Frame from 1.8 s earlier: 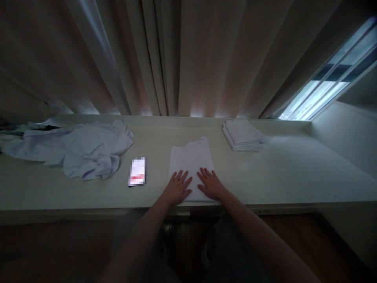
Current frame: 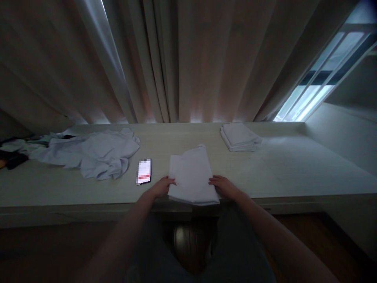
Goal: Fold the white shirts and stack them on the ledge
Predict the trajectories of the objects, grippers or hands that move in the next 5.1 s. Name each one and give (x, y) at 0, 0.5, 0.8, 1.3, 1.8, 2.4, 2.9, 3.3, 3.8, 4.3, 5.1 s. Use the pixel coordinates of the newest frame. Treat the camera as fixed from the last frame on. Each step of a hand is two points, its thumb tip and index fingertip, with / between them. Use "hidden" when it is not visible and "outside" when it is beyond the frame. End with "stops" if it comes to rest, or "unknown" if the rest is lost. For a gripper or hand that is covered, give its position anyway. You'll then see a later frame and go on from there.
white shirt: (192, 177) (190, 166) (191, 165) (191, 163) (192, 163) (192, 164) (191, 163) (191, 164) (192, 165) (192, 165) (193, 171)
left hand: (170, 187)/(177, 185) (172, 165)/(173, 165) (176, 163)/(176, 164) (177, 160)/(176, 160) (176, 160)/(172, 160) (176, 164)/(175, 158) (191, 166)/(188, 158) (187, 167)/(183, 159) (188, 167)/(184, 159) (189, 169)/(187, 161) (183, 180)/(180, 171)
right hand: (216, 186)/(208, 183) (212, 167)/(209, 169) (208, 166)/(208, 168) (208, 160)/(210, 162) (209, 162)/(212, 164) (208, 162)/(210, 158) (195, 166)/(197, 157) (198, 166)/(201, 157) (198, 166)/(201, 157) (198, 169)/(199, 160) (210, 164)/(213, 164)

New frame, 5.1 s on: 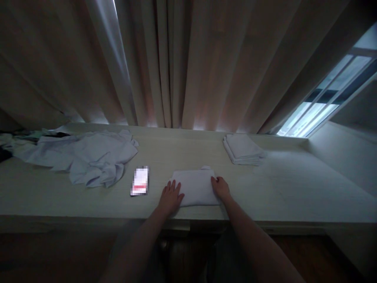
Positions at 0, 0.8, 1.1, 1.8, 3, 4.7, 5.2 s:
white shirt: (195, 187) (194, 184) (207, 148) (244, 145) stops
white shirt: (101, 159) (101, 159) (101, 159) (101, 159) (101, 159) (169, 160) (209, 175)
left hand: (183, 195)/(180, 184) (182, 187)/(180, 177) (186, 185)/(182, 176) (186, 185)/(181, 177) (181, 190)/(178, 180) (201, 153)/(199, 146) (258, 190)/(252, 177)
right hand: (213, 178)/(216, 178) (210, 173)/(208, 172) (223, 142)/(222, 139) (254, 147)/(254, 149) (198, 184)/(200, 175) (198, 183)/(199, 175) unknown

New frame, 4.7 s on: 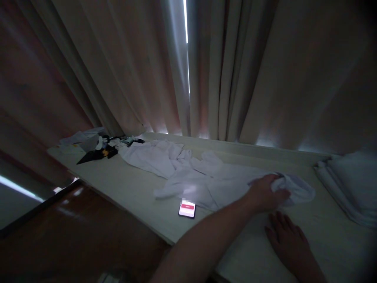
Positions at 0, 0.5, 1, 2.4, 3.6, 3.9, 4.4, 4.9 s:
white shirt: (227, 186) (298, 235) (266, 217) (274, 233) (289, 242) (329, 211) hidden hidden
left hand: (292, 194)/(282, 178) outside (260, 212)/(245, 198) (273, 214)/(268, 213) (310, 221)/(290, 207) unknown

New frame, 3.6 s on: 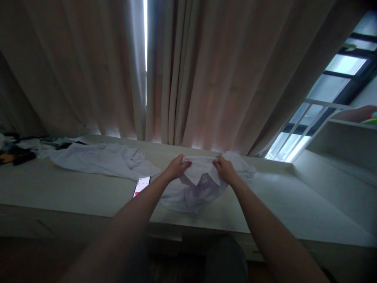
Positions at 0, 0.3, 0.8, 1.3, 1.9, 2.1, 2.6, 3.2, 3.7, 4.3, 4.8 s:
white shirt: (196, 187) (202, 163) (230, 180) (227, 205) (205, 193) (204, 197) (197, 190) (194, 192) (194, 197) (197, 182) (198, 184)
left hand: (191, 162)/(189, 162) (200, 127)/(200, 126) (234, 30)/(210, 44) (218, 57)/(196, 74) (185, 105)/(178, 111) (181, 114)/(178, 118) (179, 116)/(178, 122) (167, 125)/(166, 129) (168, 115)/(171, 117) (159, 80)/(156, 86) (152, 84)/(152, 91)
right hand: (215, 161)/(214, 161) (235, 128)/(234, 129) (324, 38)/(317, 48) (323, 78)/(293, 89) (265, 100)/(256, 109) (250, 116)/(248, 121) (240, 139)/(232, 138) (244, 137)/(240, 139) (248, 131)/(248, 136) (284, 101)/(276, 106) (277, 104)/(269, 110)

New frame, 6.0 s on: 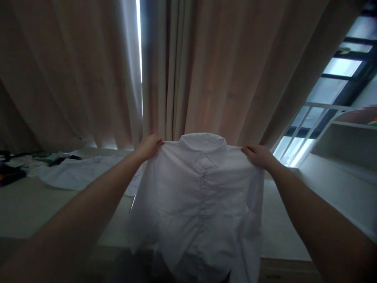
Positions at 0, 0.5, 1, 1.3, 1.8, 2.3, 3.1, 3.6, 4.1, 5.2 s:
white shirt: (201, 208) (196, 210) (197, 198) (197, 205) (197, 204) (196, 207) (195, 213) (196, 216) stops
left hand: (164, 142)/(161, 146) (172, 163)/(170, 164) (177, 161)/(175, 161) (177, 171)/(176, 171) (188, 184)/(184, 177) unknown
right hand: (242, 150)/(242, 153) (220, 169)/(222, 172) (216, 165)/(217, 167) (212, 173)/(215, 175) (203, 183)/(203, 177) unknown

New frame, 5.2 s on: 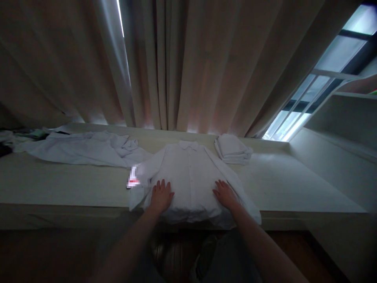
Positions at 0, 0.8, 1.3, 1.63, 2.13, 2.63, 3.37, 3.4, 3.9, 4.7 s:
right hand: (215, 190)/(216, 183) (206, 187)/(209, 178) (237, 187)/(239, 183) (239, 189)/(240, 189) (267, 175)/(274, 174) (265, 190)/(267, 190) (275, 194)/(277, 195) (275, 193)/(278, 194) (271, 186)/(272, 188) (203, 157)/(202, 152)

